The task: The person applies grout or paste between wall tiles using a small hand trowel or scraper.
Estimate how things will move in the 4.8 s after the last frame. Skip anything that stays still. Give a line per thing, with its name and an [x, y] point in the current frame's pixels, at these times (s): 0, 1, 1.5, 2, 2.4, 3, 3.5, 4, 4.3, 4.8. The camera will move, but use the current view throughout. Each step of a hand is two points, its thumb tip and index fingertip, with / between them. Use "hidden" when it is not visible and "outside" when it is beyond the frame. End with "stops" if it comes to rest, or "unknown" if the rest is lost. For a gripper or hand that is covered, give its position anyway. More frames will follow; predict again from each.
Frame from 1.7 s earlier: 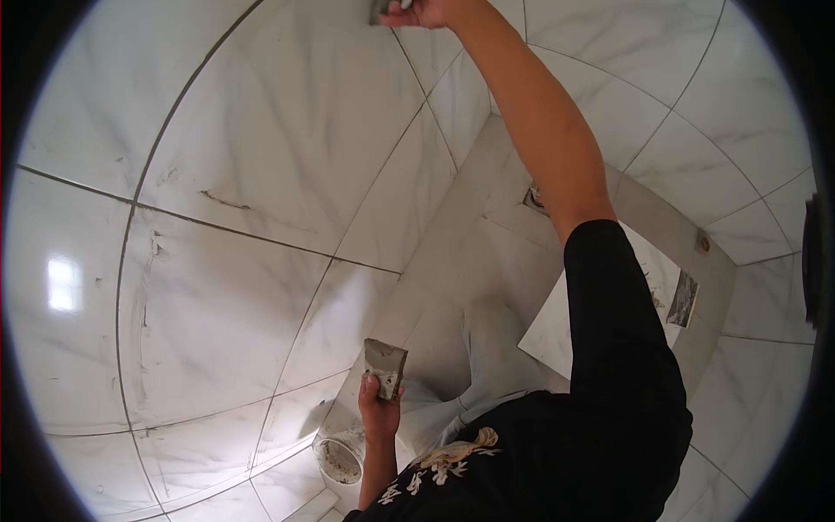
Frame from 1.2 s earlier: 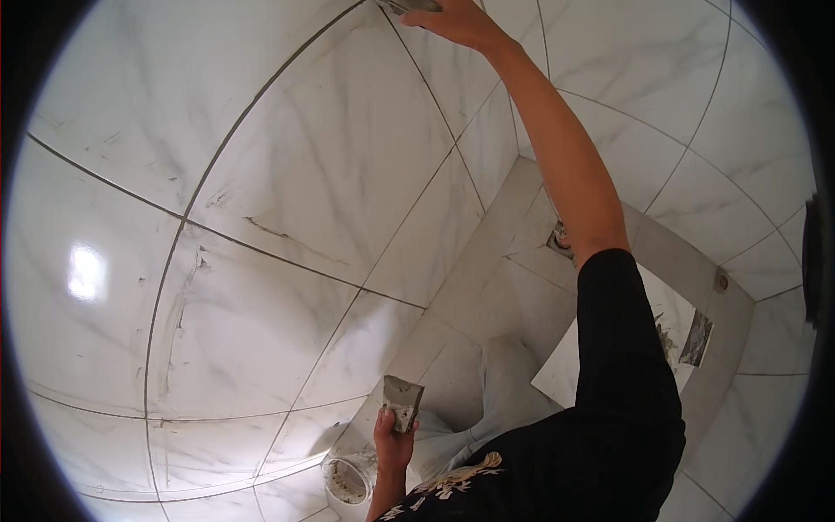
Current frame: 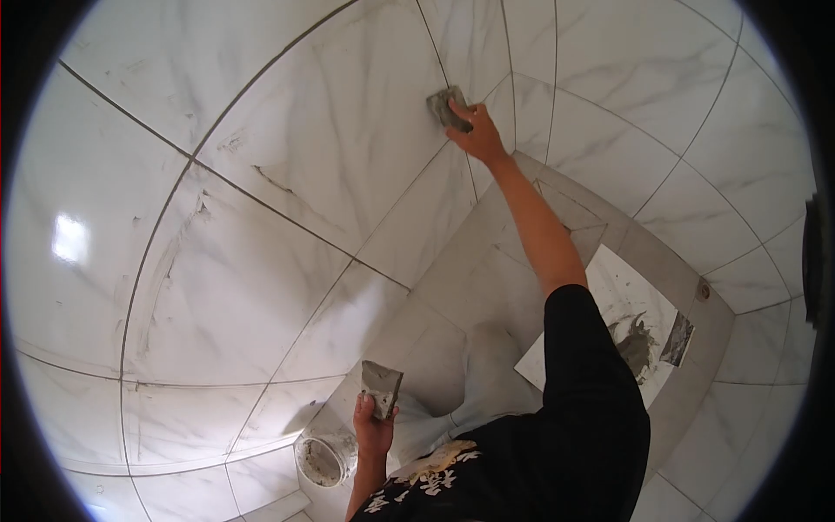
flat metal scraper blade: [449, 108] [363, 407] [338, 441] [516, 296] [537, 117] [518, 103] [501, 101] [515, 88] [510, 89] [496, 99]
grout-covered putty knife: [380, 388] [351, 418] [310, 434] [442, 330] [513, 311] [512, 305] stops
left hand: [367, 398]/[370, 388] [333, 427]/[344, 418] [311, 446]/[295, 433] [439, 343]/[438, 334] [507, 313]/[500, 313] [508, 309]/[501, 310] stops
right hand: [444, 134]/[448, 103] [388, 422]/[360, 396] [350, 421]/[329, 438] [546, 274]/[495, 297] [539, 126]/[536, 108] [516, 100]/[513, 100] [505, 91]/[503, 100] [514, 79]/[512, 87] [510, 82]/[508, 91] [496, 111]/[505, 94]

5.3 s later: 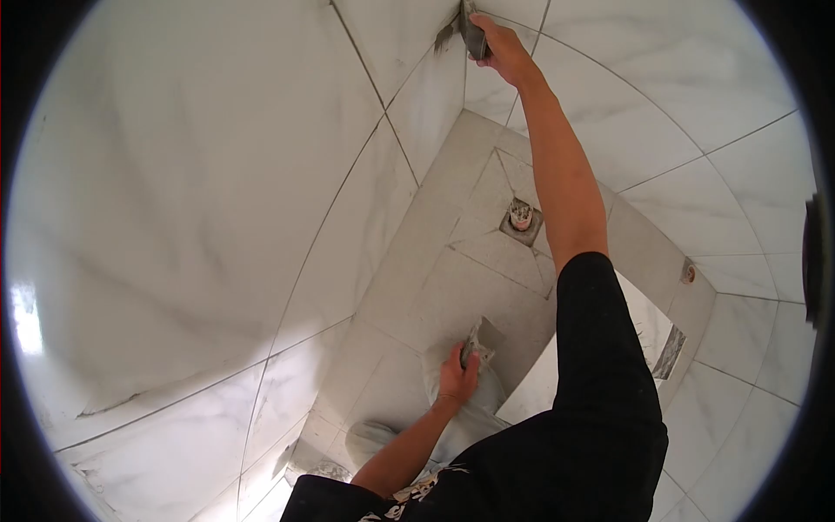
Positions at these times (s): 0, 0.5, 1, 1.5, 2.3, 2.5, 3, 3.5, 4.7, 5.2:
flat metal scraper blade: [472, 31] [444, 65] [451, 61] [423, 89] [416, 97] [435, 110] [403, 122] [427, 126] hidden hidden
right hand: [472, 19]/[467, 37] [434, 89]/[453, 53] [447, 56]/[439, 60] [421, 120]/[440, 82] [409, 133]/[424, 89] [435, 121]/[441, 90] [401, 139]/[409, 114] [434, 122]/[428, 106] unknown

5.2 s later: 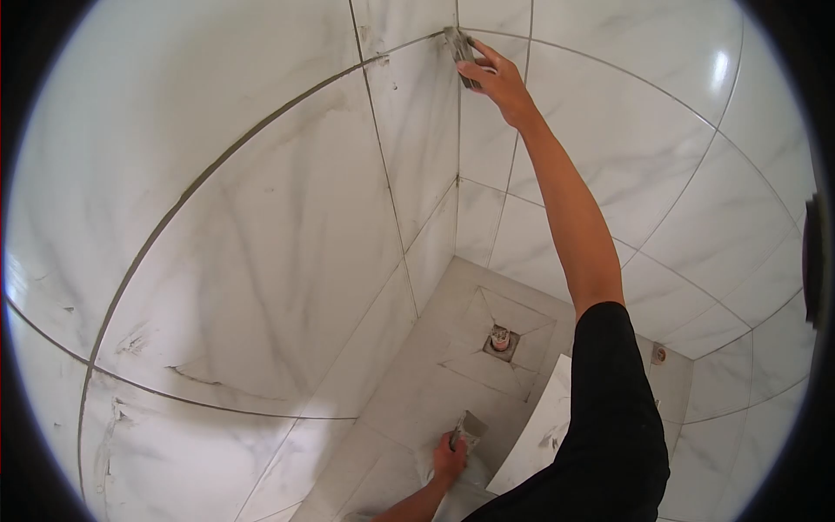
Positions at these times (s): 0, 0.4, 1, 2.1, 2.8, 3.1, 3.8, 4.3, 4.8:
flat metal scraper blade: [462, 56] [472, 55] [476, 41] [435, 49] [454, 60] [408, 70] [436, 57] [392, 67] [371, 76]
grout-covered putty knife: [467, 431] [467, 431] [465, 430] [465, 430] [462, 431] [464, 431] [462, 431] [462, 431] [444, 445]
left hand: [464, 439]/[457, 435] [463, 439]/[457, 434] [460, 439]/[456, 435] [461, 438]/[457, 434] [459, 440]/[454, 435] [460, 440]/[455, 435] [458, 440]/[452, 435] [458, 438]/[453, 434] [435, 450]/[438, 447]
right hand: [458, 62]/[463, 52] [475, 40]/[468, 58] [467, 22]/[464, 41] [428, 33]/[430, 56] [453, 44]/[451, 66] [397, 56]/[407, 80] [435, 48]/[433, 68] [389, 93]/[404, 61] [353, 76]/[366, 103]

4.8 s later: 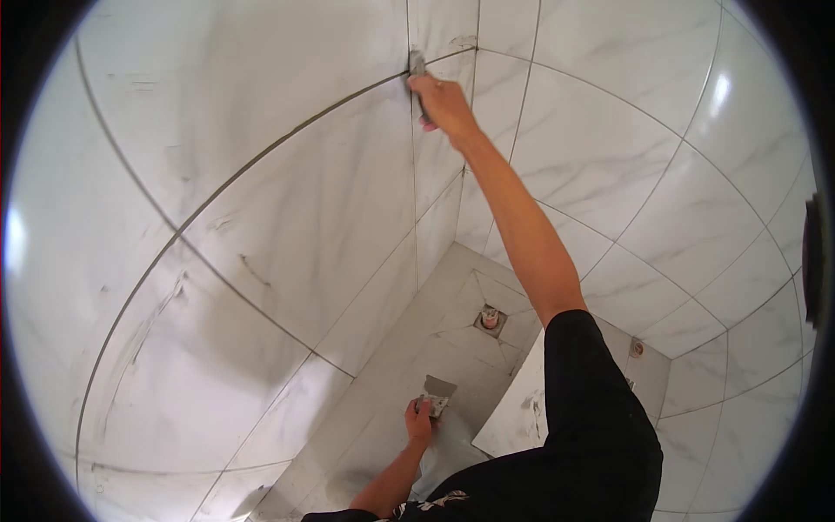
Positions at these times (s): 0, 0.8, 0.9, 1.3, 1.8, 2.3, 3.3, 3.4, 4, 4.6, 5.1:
flat metal scraper blade: [419, 81] [509, 397] [534, 395] [601, 415] [606, 441] [580, 471] [618, 494] [623, 492] stops
grout-covered putty knife: [436, 395] [443, 448] [453, 442] [526, 414] [501, 416] [506, 416] [532, 513] [532, 509] [537, 499] stops
white tile with grout pile: [522, 407] [522, 407] [522, 407] [522, 407] [522, 407] [534, 408] [534, 392] [535, 394] [528, 410] [520, 418] [521, 418]
scraper with wooden grip: hidden hidden hidden hidden [631, 407] [632, 400] [674, 440] [676, 437] [696, 422] stops
left hand: [428, 399]/[430, 398] [421, 460]/[425, 442] [430, 452]/[432, 436] [515, 430]/[509, 410] [494, 416]/[484, 410] [505, 408]/[498, 403] [536, 510]/[531, 496] [532, 510]/[528, 497] [536, 499]/[535, 486] stops
right hand: [409, 80]/[412, 98] [526, 419]/[507, 396] [547, 414]/[532, 390] [603, 438]/[604, 416] [600, 455]/[613, 439] [615, 425]/[597, 424] [647, 426]/[628, 424] [652, 425]/[632, 424] [667, 420]/[646, 423] stops

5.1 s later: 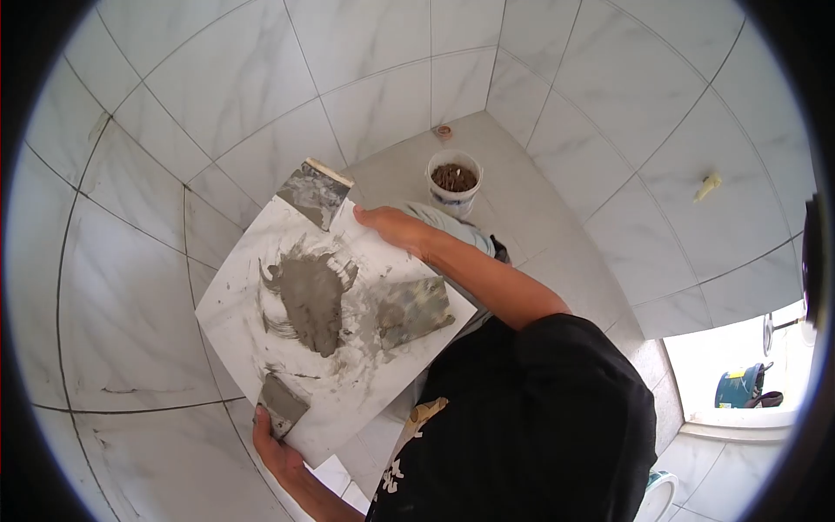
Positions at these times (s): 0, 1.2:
white tile with grout pile: [326, 317] [273, 333]
scraper with wooden grip: [314, 192] [297, 202]

